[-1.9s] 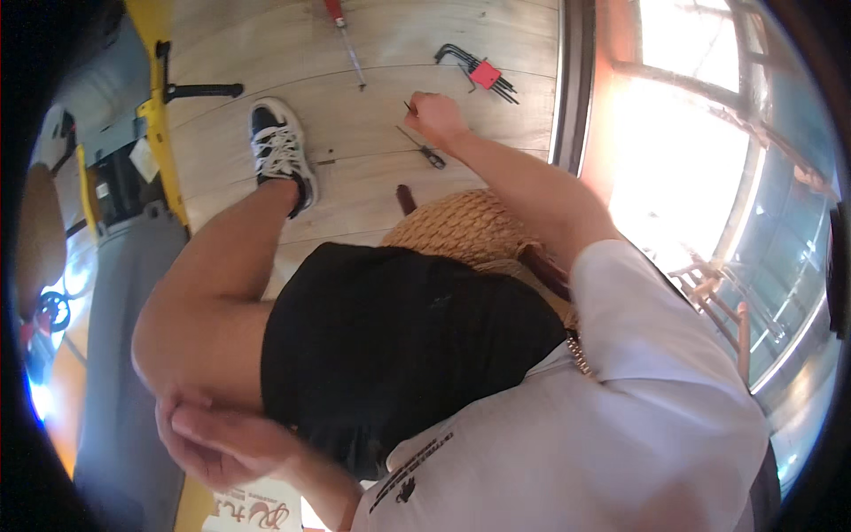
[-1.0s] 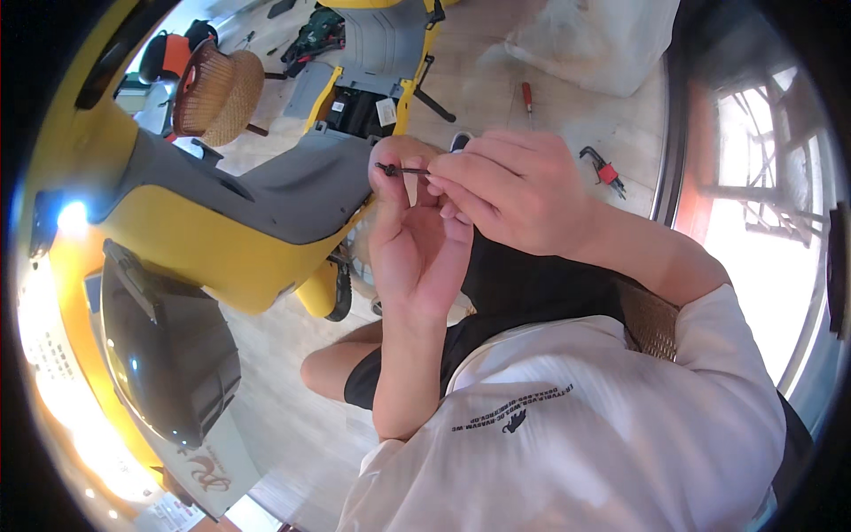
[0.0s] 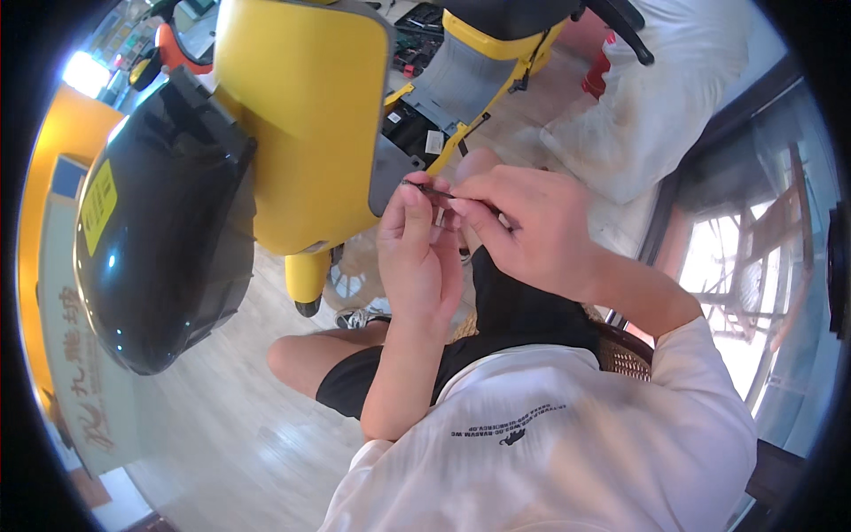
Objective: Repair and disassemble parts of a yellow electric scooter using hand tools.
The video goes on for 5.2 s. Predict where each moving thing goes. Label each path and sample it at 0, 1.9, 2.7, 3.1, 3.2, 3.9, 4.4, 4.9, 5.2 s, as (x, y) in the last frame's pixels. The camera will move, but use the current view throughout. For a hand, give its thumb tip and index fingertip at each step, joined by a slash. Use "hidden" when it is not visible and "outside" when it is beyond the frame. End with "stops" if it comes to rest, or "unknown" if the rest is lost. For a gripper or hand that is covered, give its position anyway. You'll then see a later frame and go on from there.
black L-shaped hex key: (444, 196) hidden hidden outside outside (388, 29) (384, 34) (397, 35) (391, 29)
small black bolt: (418, 188) hidden hidden outside outside hidden hidden hidden hidden
left hand: (403, 191)/(418, 174) (419, 2)/(405, 1) outside outside outside outside outside outside outside
right hand: (469, 207)/(472, 197) (415, 35)/(406, 31) (394, 11)/(382, 10) outside/(382, 3) outside/(383, 3) (415, 43)/(387, 44) (392, 43)/(388, 39) (413, 40)/(389, 33) (397, 46)/(388, 37)

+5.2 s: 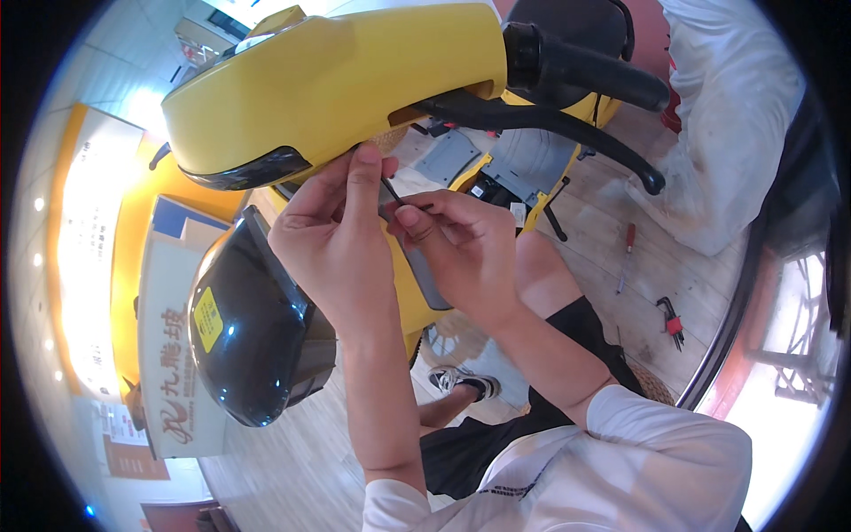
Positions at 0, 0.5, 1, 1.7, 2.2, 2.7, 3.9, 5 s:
right hand: (398, 214)/(394, 198) (404, 199)/(404, 190) (404, 224)/(398, 209) (404, 213)/(390, 211) (400, 213)/(402, 202) (395, 223)/(383, 205) (409, 202)/(410, 192) (422, 199)/(395, 189)

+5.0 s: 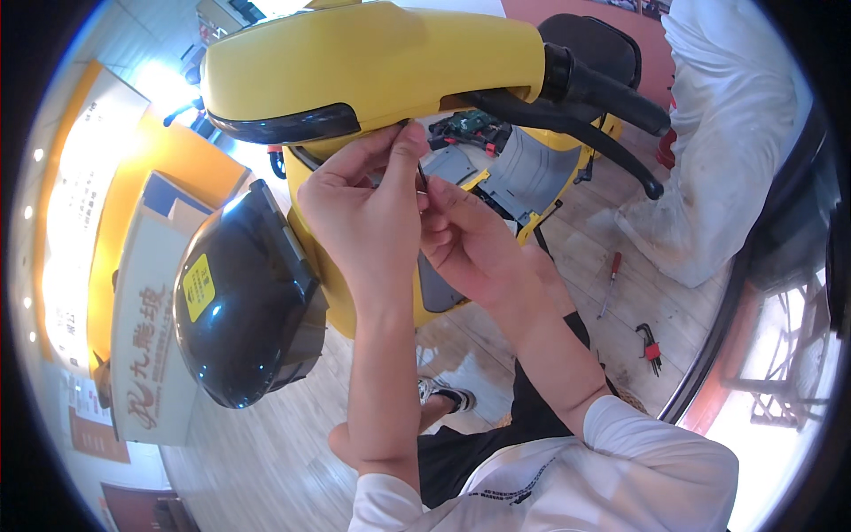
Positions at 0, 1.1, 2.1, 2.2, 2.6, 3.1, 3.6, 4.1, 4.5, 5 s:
black L-shaped hex key: (423, 178) (425, 173) (454, 162) (456, 163) (474, 174) (494, 187) (615, 299) hidden hidden hidden
left hand: (413, 132)/(409, 134) (409, 128)/(411, 135) (423, 133)/(428, 140) (425, 134)/(431, 141) (421, 131)/(417, 137) (433, 147)/(430, 150) (445, 360)/(449, 371) (495, 385)/(491, 391) (533, 387)/(525, 395) (540, 365)/(538, 369)
right hand: (439, 189)/(414, 178) (439, 180)/(419, 179) (473, 161)/(476, 182) (476, 162)/(475, 186) (473, 164)/(451, 182) (515, 206)/(493, 227) (616, 306)/(614, 306) (612, 372)/(616, 374) (604, 338)/(607, 343) (584, 337)/(585, 332)

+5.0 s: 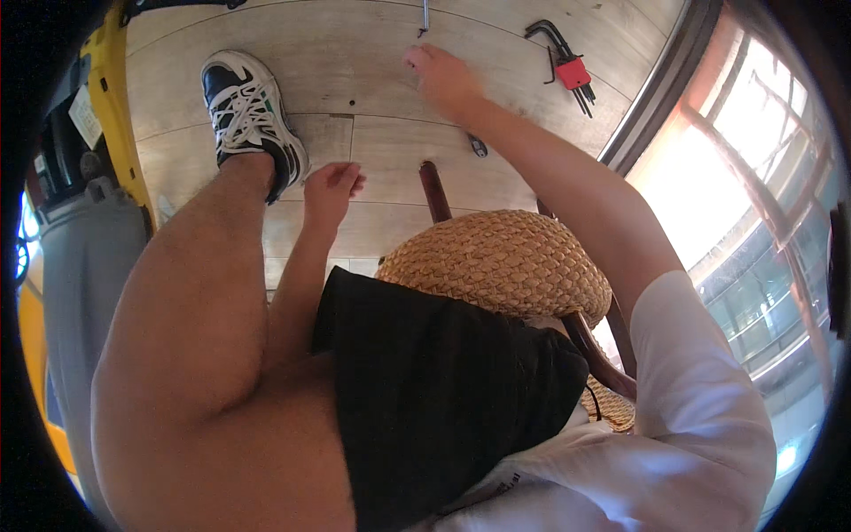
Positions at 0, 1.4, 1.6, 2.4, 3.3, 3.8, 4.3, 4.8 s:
black L-shaped hex key: hidden (359, 70) (396, 79) hidden hidden hidden hidden hidden
small black bolt: (352, 102) (345, 75) (342, 84) hidden hidden hidden hidden hidden
black-handled screwdriver: (475, 142) (475, 142) (475, 142) (475, 142) (447, 104) (440, 81) (329, 450) (326, 512)
left hand: (354, 168)/(356, 170) (317, 172)/(323, 165) (314, 216)/(303, 187) outside (270, 520)/(255, 506) (267, 477)/(240, 468) (283, 425)/(271, 415) (293, 435)/(287, 427)
right hand: (411, 70)/(409, 58) (341, 89)/(344, 78) (346, 120)/(357, 90) outside (458, 124)/(466, 102) (429, 111)/(438, 86) (358, 460)/(329, 459) (337, 482)/(321, 469)

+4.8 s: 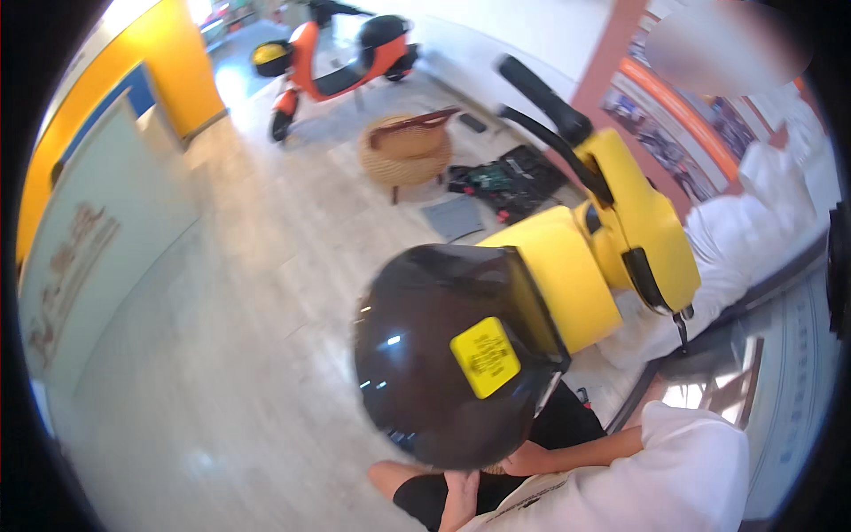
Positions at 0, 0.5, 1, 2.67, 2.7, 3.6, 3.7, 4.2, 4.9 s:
black-handled screwdriver: (467, 486) outside (235, 518) (549, 228) (555, 227) (486, 221) (495, 214) (540, 171) (609, 106)
left hand: (460, 441)/(460, 436) outside (231, 511)/(232, 509) (389, 122)/(391, 123) (396, 120)/(398, 121) (565, 200)/(566, 216) (571, 204)/(571, 221) (573, 205)/(572, 219) (591, 91)/(621, 129)
right hand: (497, 458)/(490, 449) outside (249, 525)/(235, 512) (627, 232)/(594, 253) (626, 232)/(591, 253) (599, 249)/(561, 270) (591, 261)/(549, 279) (638, 171)/(577, 233) (660, 94)/(628, 114)

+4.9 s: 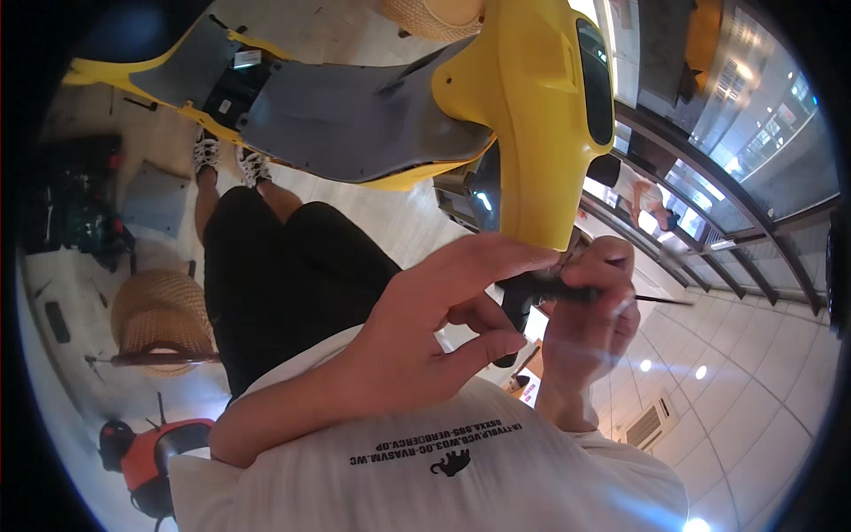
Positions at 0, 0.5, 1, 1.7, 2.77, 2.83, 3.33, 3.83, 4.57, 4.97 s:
black-handled screwdriver: (585, 293) (418, 243) (386, 293) (430, 285) (430, 290) (430, 290) (469, 307) (469, 272) (475, 223) (478, 192)
left hand: (505, 335)/(534, 255) (451, 306)/(458, 228) (400, 347)/(408, 301) (408, 306)/(413, 293) (414, 309)/(416, 298) (414, 310)/(414, 299) (468, 326)/(463, 304) (462, 299)/(459, 271) unknown
right hand: (635, 300)/(575, 280) (450, 316)/(463, 285) (396, 366)/(399, 353) (525, 293)/(522, 279) (539, 291)/(534, 276) (539, 290)/(535, 275) (571, 307)/(578, 282) unknown

